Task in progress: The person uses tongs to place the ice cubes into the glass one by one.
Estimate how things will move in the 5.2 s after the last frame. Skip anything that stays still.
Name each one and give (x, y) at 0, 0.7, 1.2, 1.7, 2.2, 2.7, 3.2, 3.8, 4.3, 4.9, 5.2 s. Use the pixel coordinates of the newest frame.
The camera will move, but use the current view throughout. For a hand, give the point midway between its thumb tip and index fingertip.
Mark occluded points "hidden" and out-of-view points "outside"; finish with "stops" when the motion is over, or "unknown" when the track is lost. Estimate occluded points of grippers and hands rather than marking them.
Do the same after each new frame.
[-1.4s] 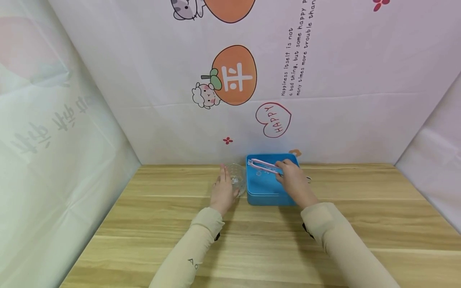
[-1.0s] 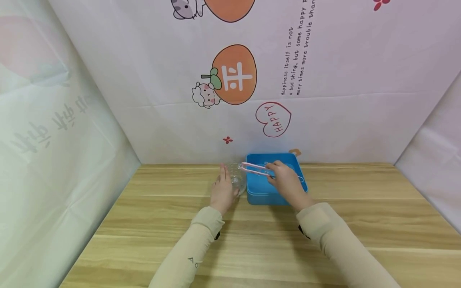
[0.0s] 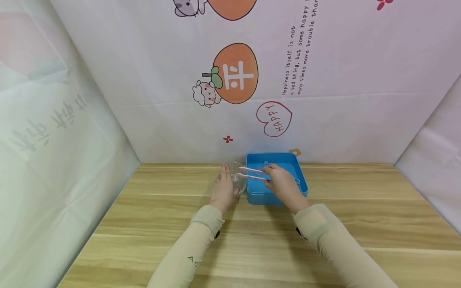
pink tongs: (256, 174) (257, 169) (266, 164) (269, 171) (269, 175) (267, 176) (267, 178) (271, 175) (271, 169) (259, 170) (256, 172)
clear ice cube: hidden hidden hidden hidden (257, 173) (257, 173) (256, 176) (258, 172) (257, 165) (243, 166) (240, 169)
right hand: (267, 177) (267, 174) (276, 168) (278, 176) (279, 180) (277, 179) (278, 180) (281, 178) (283, 173) (272, 173) (268, 176)

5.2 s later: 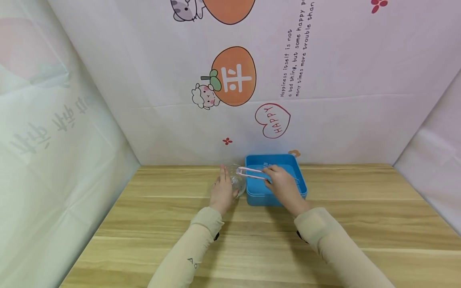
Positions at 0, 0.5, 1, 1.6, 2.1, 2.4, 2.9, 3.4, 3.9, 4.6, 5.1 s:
pink tongs: (255, 174) (254, 175) (254, 175) (263, 163) (274, 168) (274, 172) (275, 174) (274, 174) (274, 173) (273, 177) (273, 177)
right hand: (267, 177) (265, 178) (265, 178) (274, 168) (284, 171) (285, 175) (286, 178) (285, 179) stops

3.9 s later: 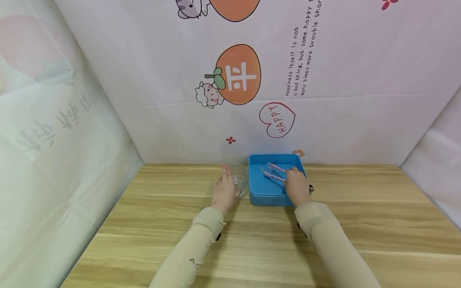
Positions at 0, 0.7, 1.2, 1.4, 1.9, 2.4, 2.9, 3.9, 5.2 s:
pink tongs: (278, 174) (277, 177) (277, 177) (278, 177) (280, 174) (276, 171) (264, 172) (257, 176) (283, 169)
clear ice cube: (267, 171) (265, 174) (265, 174) (267, 173) (266, 170) (261, 165) (248, 168) (237, 178) hidden
right hand: (289, 179) (287, 180) (287, 181) (288, 180) (291, 178) (288, 175) (276, 177) (268, 181) (295, 174)

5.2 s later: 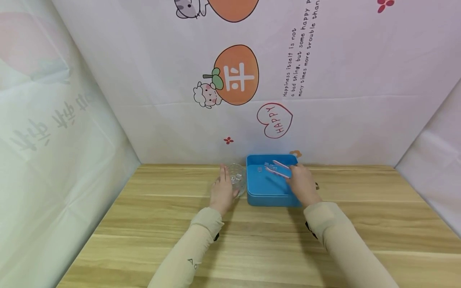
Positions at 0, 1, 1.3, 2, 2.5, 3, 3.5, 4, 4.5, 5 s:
pink tongs: (281, 170) (282, 174) (279, 174) (273, 177) (273, 177) (277, 176) (281, 170) (279, 166) (268, 165) (257, 172)
clear ice cube: (274, 169) (274, 169) (274, 169) (262, 173) (262, 173) (264, 171) (266, 165) (263, 160) (251, 160) (239, 168)
right hand: (292, 174) (293, 181) (291, 181) (283, 181) (283, 181) (287, 179) (291, 173) (291, 170) (280, 169) (268, 175)

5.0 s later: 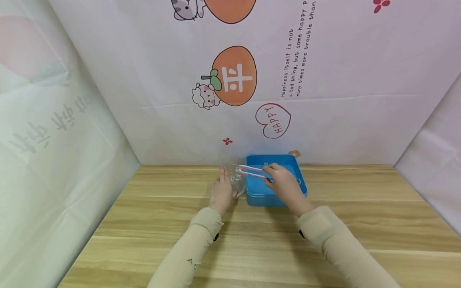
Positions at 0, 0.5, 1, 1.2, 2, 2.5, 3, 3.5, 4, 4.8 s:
pink tongs: (256, 172) (254, 176) (254, 176) (254, 176) (254, 174) (265, 164) (277, 166) (279, 172) (277, 172) (271, 175)
clear ice cube: (270, 167) (270, 167) (270, 167) (270, 167) (270, 167) (270, 167) (270, 167) (270, 167) (270, 167) (260, 172)
right hand: (267, 175) (264, 179) (264, 180) (264, 180) (265, 179) (276, 167) (287, 172) (290, 178) (288, 178) (281, 178)

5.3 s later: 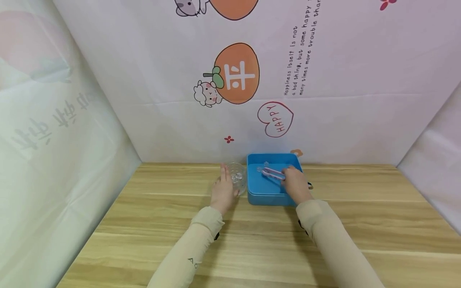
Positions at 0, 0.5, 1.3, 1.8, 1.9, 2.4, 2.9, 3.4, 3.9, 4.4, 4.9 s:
pink tongs: (276, 174) (278, 170) (264, 166) (256, 173) (255, 174) (255, 176) (255, 175) (260, 163) (271, 158) (276, 165) (275, 170)
clear ice cube: (264, 170) (265, 165) (248, 161) (240, 169) (239, 171) (239, 173) hidden hidden hidden hidden hidden
right hand: (286, 178) (288, 175) (275, 171) (267, 177) (266, 178) (266, 180) (265, 179) (270, 168) (280, 163) (285, 170) (285, 175)

